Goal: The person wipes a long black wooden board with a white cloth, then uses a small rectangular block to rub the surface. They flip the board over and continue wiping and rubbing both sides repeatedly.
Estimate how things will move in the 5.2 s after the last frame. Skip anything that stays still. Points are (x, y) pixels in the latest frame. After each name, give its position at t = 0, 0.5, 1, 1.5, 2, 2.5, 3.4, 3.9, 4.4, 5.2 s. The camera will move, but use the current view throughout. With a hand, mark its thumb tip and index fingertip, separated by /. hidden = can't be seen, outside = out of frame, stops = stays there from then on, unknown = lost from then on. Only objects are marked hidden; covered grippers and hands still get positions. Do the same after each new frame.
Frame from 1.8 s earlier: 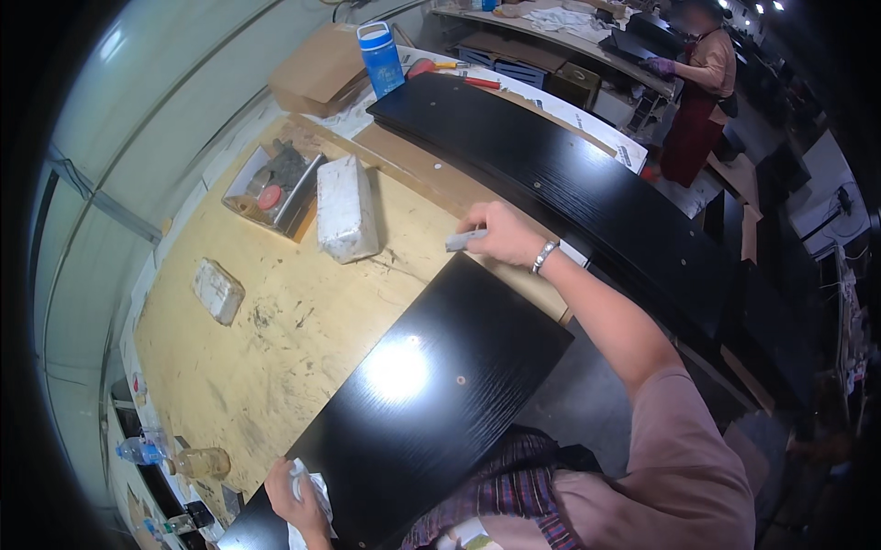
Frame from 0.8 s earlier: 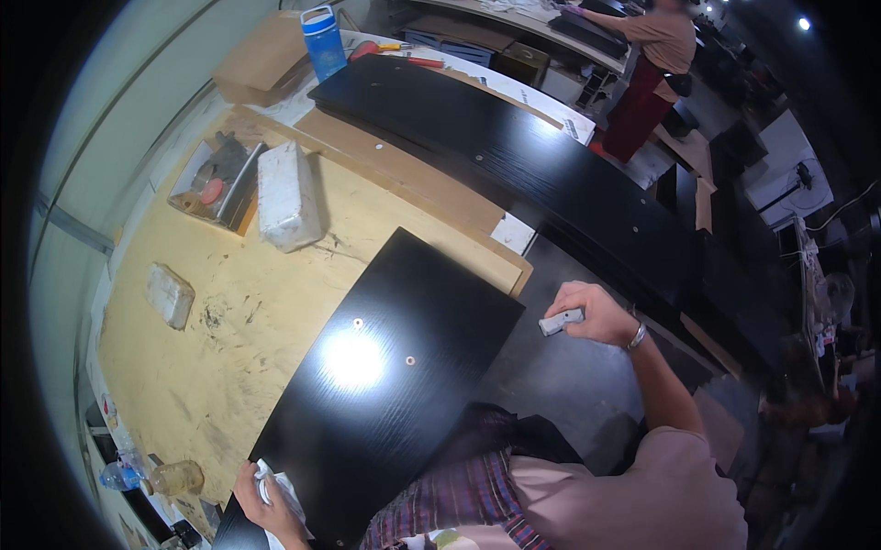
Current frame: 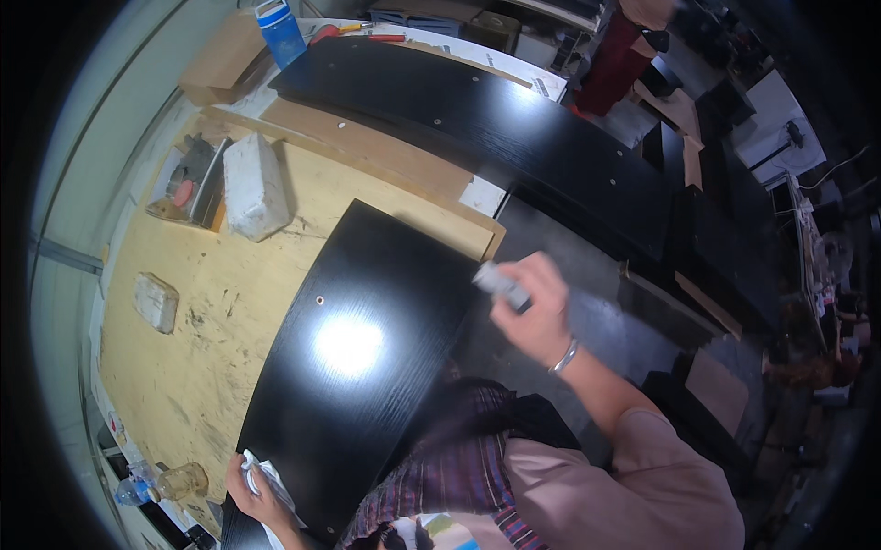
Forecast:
white cloth: (270, 483) (266, 482) (264, 474) (271, 489) (274, 493) outside outside outside outside (334, 531)
small grey utility knife: (501, 286) (503, 285) (480, 317) (483, 312) (470, 334) (360, 515) outside outside outside outside
long black wooden board: (319, 419) (315, 418) (311, 414) (316, 427) (328, 411) (311, 451) stops
left hand: (251, 469)/(239, 459) (246, 467)/(235, 456) (243, 456)/(232, 445) (250, 468)/(238, 458) (254, 464)/(241, 455) outside outside outside outside outside
right hand: (504, 293)/(503, 274) (502, 291)/(506, 269) (481, 325)/(477, 300) (481, 319)/(479, 295) (470, 338)/(467, 313) (367, 507)/(354, 500) outside outside outside (358, 534)/(325, 535)

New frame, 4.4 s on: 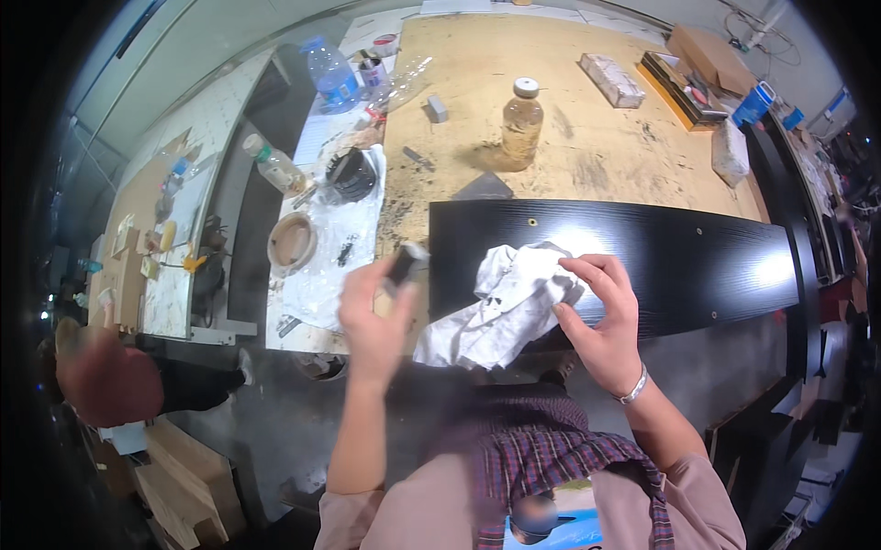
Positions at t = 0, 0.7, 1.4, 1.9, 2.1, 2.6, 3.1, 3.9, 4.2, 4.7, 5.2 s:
white cloth: (504, 302) (698, 320) (520, 336) (401, 226) (375, 239) (397, 254) (397, 253) (450, 212) (413, 286) (567, 284) (773, 271)
small grey utility knife: (403, 267) (330, 278) (330, 278) (330, 278) hidden hidden hidden hidden hidden hidden hidden
left hand: (409, 292)/(393, 264) (324, 323)/(317, 311) (500, 361)/(493, 293) (423, 238)/(421, 211) (393, 226)/(386, 218) (419, 243)/(410, 240) (419, 242)/(409, 237) (465, 223)/(460, 190) (398, 317)/(413, 278) (526, 238)/(532, 226) (678, 242)/(677, 232)
right hand: (555, 311)/(560, 265) (687, 344)/(680, 317) (537, 369)/(518, 320) (581, 273)/(597, 231) (584, 271)/(596, 232) (586, 271)/(596, 232) (586, 271)/(597, 232) (589, 269)/(598, 231) (589, 269)/(598, 233) (571, 285)/(573, 267) (783, 272)/(784, 259)

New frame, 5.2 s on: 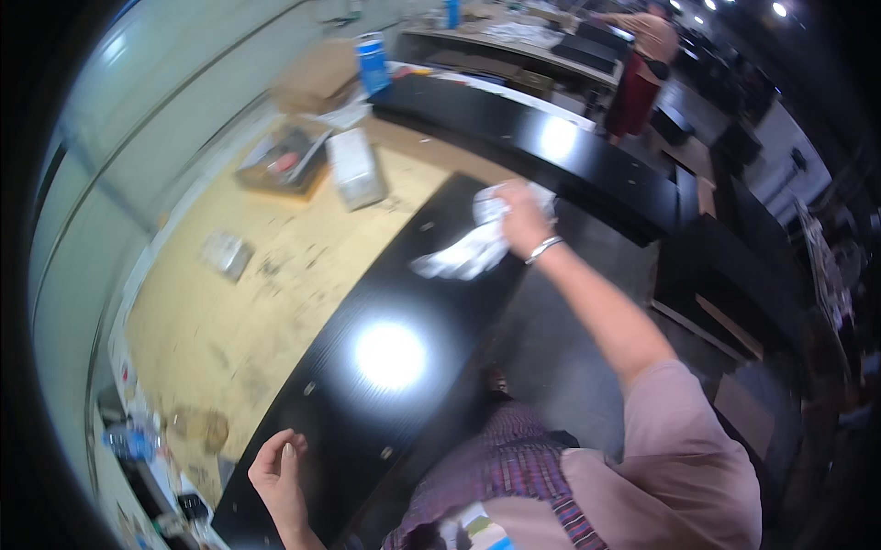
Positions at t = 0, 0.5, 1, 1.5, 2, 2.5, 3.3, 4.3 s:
white cloth: (482, 238) (412, 284) (409, 284) (412, 279) (486, 240) (585, 144) (643, 299) (464, 236)
long black wooden board: (379, 368) (379, 368) (379, 368) (379, 368) (379, 368) (379, 368) (379, 368) (360, 377)
left hand: (289, 445)/(287, 430) (416, 304)/(406, 270) (408, 306)/(403, 270) (409, 303)/(406, 266) (478, 220)/(469, 226) (601, 137)/(592, 129) (640, 291)/(659, 288) (489, 259)/(508, 239)
right hand: (496, 220)/(482, 207) (621, 202)/(627, 192) (671, 239)/(669, 234) (648, 194)/(634, 175) (614, 278)/(607, 277) (632, 483)/(631, 484) (611, 390)/(611, 390) (513, 230)/(506, 230)

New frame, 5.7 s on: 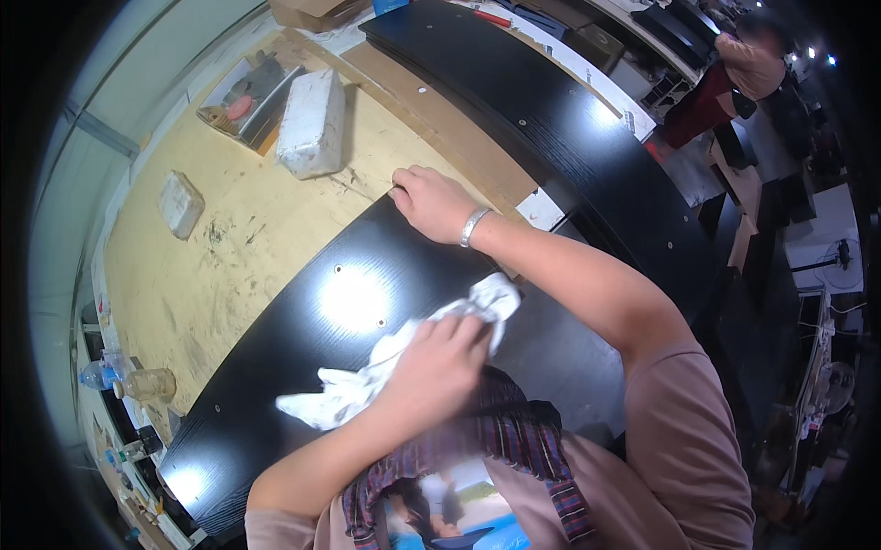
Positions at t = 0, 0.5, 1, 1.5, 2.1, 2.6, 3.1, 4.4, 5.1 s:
white cloth: (392, 355) (403, 346) (263, 434) (345, 384) (341, 289) (310, 363) (235, 452) (219, 527) (207, 461)
long black wooden board: (324, 351) (308, 360) (286, 393) (273, 385) (271, 406) (263, 417) (285, 399) (191, 510) (183, 509)
left hand: (470, 362)/(488, 327) (486, 342)/(500, 310) (275, 444)/(280, 421) (409, 373)/(429, 342) (379, 238)/(380, 220) (330, 312)/(327, 282) (223, 443)/(230, 432) (189, 503)/(180, 496) (217, 457)/(203, 439)
right hand: (396, 192)/(401, 190) (393, 186)/(401, 186) (405, 178)/(414, 181) (410, 170)/(418, 177) (393, 178)/(404, 182) (413, 167)/(428, 168) (424, 158)/(441, 156) (205, 395)/(232, 385) (209, 393)/(231, 386)

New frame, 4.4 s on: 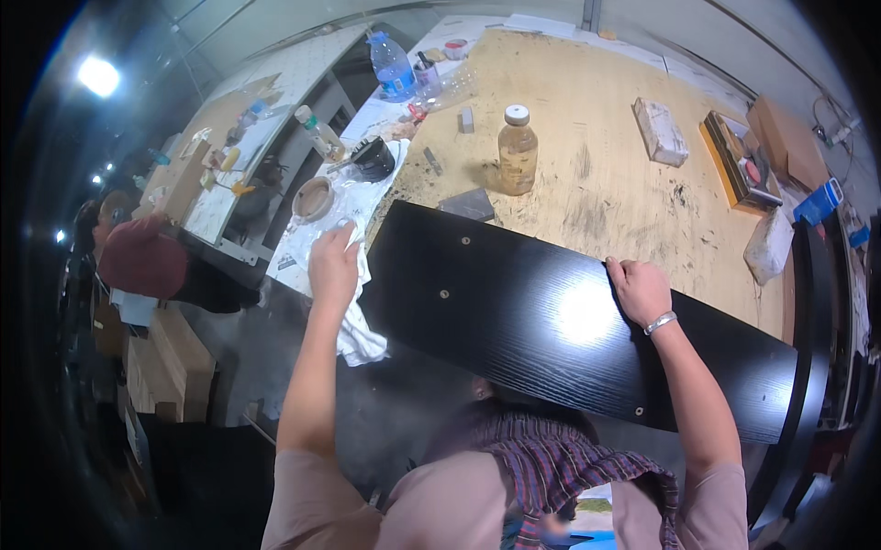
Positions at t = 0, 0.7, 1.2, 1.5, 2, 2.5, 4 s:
white cloth: (352, 302) (528, 283) (492, 263) (415, 234) (363, 253) (298, 332) (427, 253)
long black wooden board: (564, 323) (562, 324) (562, 330) (562, 329) (554, 328) (563, 325) (616, 343)
left hand: (363, 246)/(364, 228) (562, 303)/(580, 278) (527, 270)/(534, 251) (454, 237)/(458, 214) (390, 238)/(394, 224) (287, 317)/(287, 305) (420, 268)/(428, 247)
right hand: (608, 259)/(624, 285) (614, 264)/(626, 285) (605, 261)/(619, 288) (606, 259)/(620, 286) (605, 256)/(619, 282) (608, 257)/(623, 280) (589, 339)/(601, 294)

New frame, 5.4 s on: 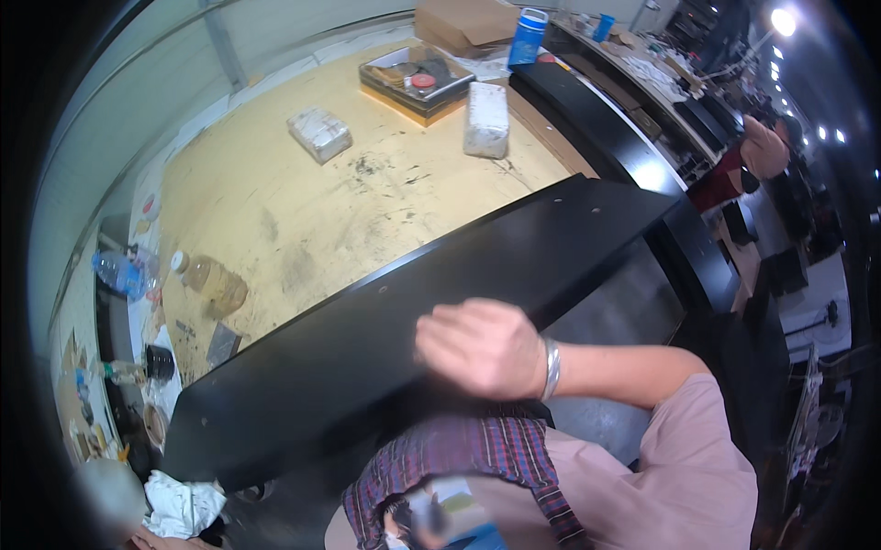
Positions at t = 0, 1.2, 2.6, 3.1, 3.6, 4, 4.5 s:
white cloth: (182, 505) (222, 432) (554, 264) (565, 277) (217, 493) (231, 440) (328, 346)
long black wooden board: (413, 323) (326, 329) (568, 86) (406, 102) (336, 136) (288, 203) (274, 218)
left hand: (129, 517)/(121, 506) (244, 441)/(230, 428) (569, 253)/(583, 241) (587, 316)/(600, 278) (223, 498)/(213, 495) (249, 474)/(239, 470) (315, 358)/(300, 350)
right hand: (434, 356)/(440, 342) (384, 216)/(412, 219) (697, 12)/(744, 64) (655, 9)/(646, 4) (556, 25)/(574, 44) (496, 61)/(519, 70) (478, 67)/(501, 79)

